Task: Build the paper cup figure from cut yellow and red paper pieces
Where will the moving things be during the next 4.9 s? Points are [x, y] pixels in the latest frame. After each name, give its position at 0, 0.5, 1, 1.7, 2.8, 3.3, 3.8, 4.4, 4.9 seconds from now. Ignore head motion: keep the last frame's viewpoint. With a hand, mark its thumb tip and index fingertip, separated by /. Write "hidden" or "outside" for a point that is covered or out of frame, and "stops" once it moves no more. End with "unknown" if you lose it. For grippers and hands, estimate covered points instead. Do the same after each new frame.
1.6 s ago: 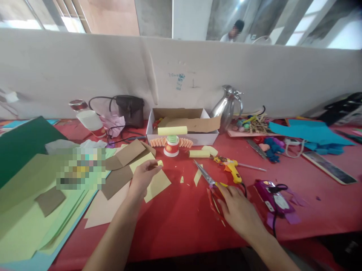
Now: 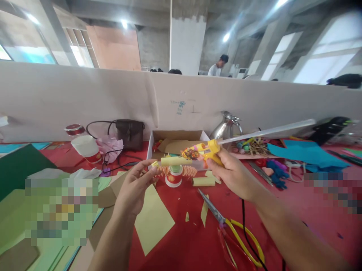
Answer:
yellow hot glue gun: [209, 149] [200, 148] [199, 147] [200, 145] [207, 153] [249, 157] [243, 186] stops
small yellow paper roll: [155, 164] [157, 167] [154, 167] [152, 168] [151, 167] [147, 165] [169, 148] [177, 153] [179, 155]
left hand: [157, 167]/[154, 162] [160, 171]/[158, 164] [157, 171]/[155, 165] [156, 171]/[153, 164] [154, 171]/[152, 163] [150, 169]/[146, 162] [173, 151]/[169, 147] [182, 156]/[176, 152] [183, 158]/[178, 154]
right hand: [207, 159]/[202, 156] [199, 156]/[197, 159] [197, 155]/[195, 150] [199, 152]/[195, 150] [205, 161]/[203, 160] [245, 156]/[246, 159] [242, 190]/[247, 187] [187, 163]/[184, 151] [187, 163]/[184, 157]

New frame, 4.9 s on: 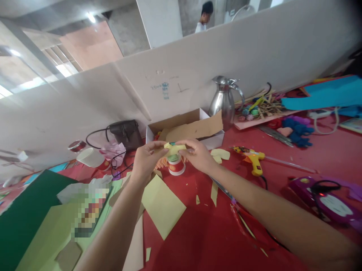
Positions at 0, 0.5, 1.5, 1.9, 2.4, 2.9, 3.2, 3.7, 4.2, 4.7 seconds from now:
left hand: [172, 148]/[168, 145] [169, 151]/[166, 143] [166, 158]/[162, 150] [166, 161]/[163, 153] [166, 162]/[163, 154] [164, 161]/[160, 151] [162, 162]/[151, 147] unknown
right hand: [181, 151]/[175, 145] [179, 151]/[175, 146] [169, 146]/[164, 146] [170, 152]/[165, 153] [169, 153]/[165, 157] [177, 144]/[171, 135] [190, 147]/[185, 136] [186, 157]/[189, 140] [181, 161]/[180, 157] [172, 161]/[173, 155]

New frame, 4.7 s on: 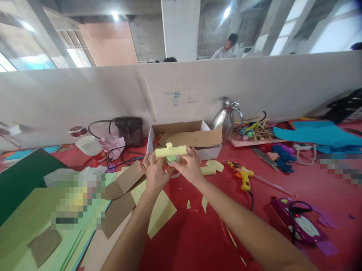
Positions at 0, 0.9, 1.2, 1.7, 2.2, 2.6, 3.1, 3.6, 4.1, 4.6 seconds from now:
small yellow paper roll: [169, 145] [169, 143] [178, 143] [177, 139] [173, 152] [171, 152] [171, 152] [169, 151] [169, 144] [170, 143]
left hand: [171, 167]/[167, 159] [171, 167]/[167, 156] [173, 168]/[167, 156] [174, 168]/[168, 156] [173, 167]/[167, 159] [170, 165]/[155, 152] [170, 166]/[167, 154] [169, 167]/[160, 156] [171, 166]/[151, 149] [168, 170]/[148, 165]
right hand: [173, 162]/[174, 157] [172, 161]/[174, 157] [177, 164]/[180, 157] [191, 143]/[192, 141] [178, 158]/[175, 154] [176, 158]/[173, 154] [176, 159]/[172, 156] [173, 159]/[171, 156] [179, 158]/[174, 149] [181, 155]/[174, 146]

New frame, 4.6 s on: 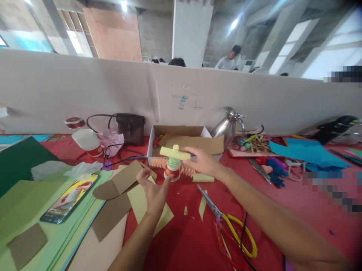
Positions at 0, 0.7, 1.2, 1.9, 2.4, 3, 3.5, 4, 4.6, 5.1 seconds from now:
small yellow paper roll: [176, 148] [186, 149] [179, 151] [176, 160] [176, 159] [187, 159] [191, 152] [190, 150] [183, 150] [188, 150]
left hand: [171, 174]/[150, 167] [175, 182]/[161, 171] [176, 178]/[165, 169] [177, 177]/[170, 172] [176, 177]/[170, 171] [176, 178]/[168, 170] [176, 179]/[168, 170] [169, 187]/[161, 173] [167, 189]/[165, 180] [169, 191]/[166, 180]
right hand: [185, 160]/[179, 151] [189, 165]/[186, 149] [186, 165]/[179, 151] [177, 167]/[175, 161] [177, 166]/[177, 164] [179, 167]/[178, 157] [184, 168]/[186, 157] [185, 165]/[187, 156] [185, 161]/[183, 153] [186, 165]/[186, 157]

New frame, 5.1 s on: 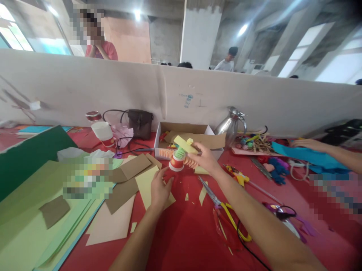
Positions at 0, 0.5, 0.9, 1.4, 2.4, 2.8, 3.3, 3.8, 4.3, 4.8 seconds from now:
small yellow paper roll: [190, 141] [192, 142] [193, 142] [194, 142] [182, 147] [179, 148] [181, 147] [181, 148] [182, 146] [184, 149]
left hand: [171, 177]/[169, 168] [169, 176]/[167, 167] [168, 176]/[167, 167] [168, 175]/[166, 167] [182, 165]/[174, 163] [182, 165]/[175, 166] [184, 165]/[177, 165] [183, 165]/[177, 165] [184, 165]/[176, 166] [181, 168]/[174, 167]
right hand: [188, 153]/[188, 147] [191, 151]/[192, 146] [195, 148]/[195, 145] [211, 144]/[206, 149] [180, 153]/[179, 151] [179, 156]/[180, 153] [181, 156]/[182, 154] [180, 157]/[181, 154] [181, 157]/[181, 153] [179, 158]/[179, 149]

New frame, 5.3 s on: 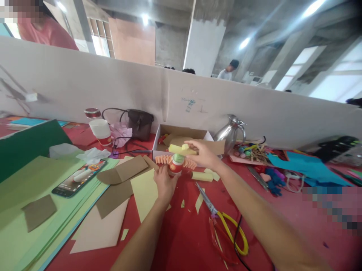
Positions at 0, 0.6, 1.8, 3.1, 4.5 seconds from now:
small yellow paper roll: [185, 147] [188, 145] [179, 153] [192, 146] [183, 148]
right hand: [187, 157]/[184, 143] [189, 156]/[186, 141] [183, 158]/[178, 155] [190, 149]/[189, 144] [185, 161]/[184, 146]

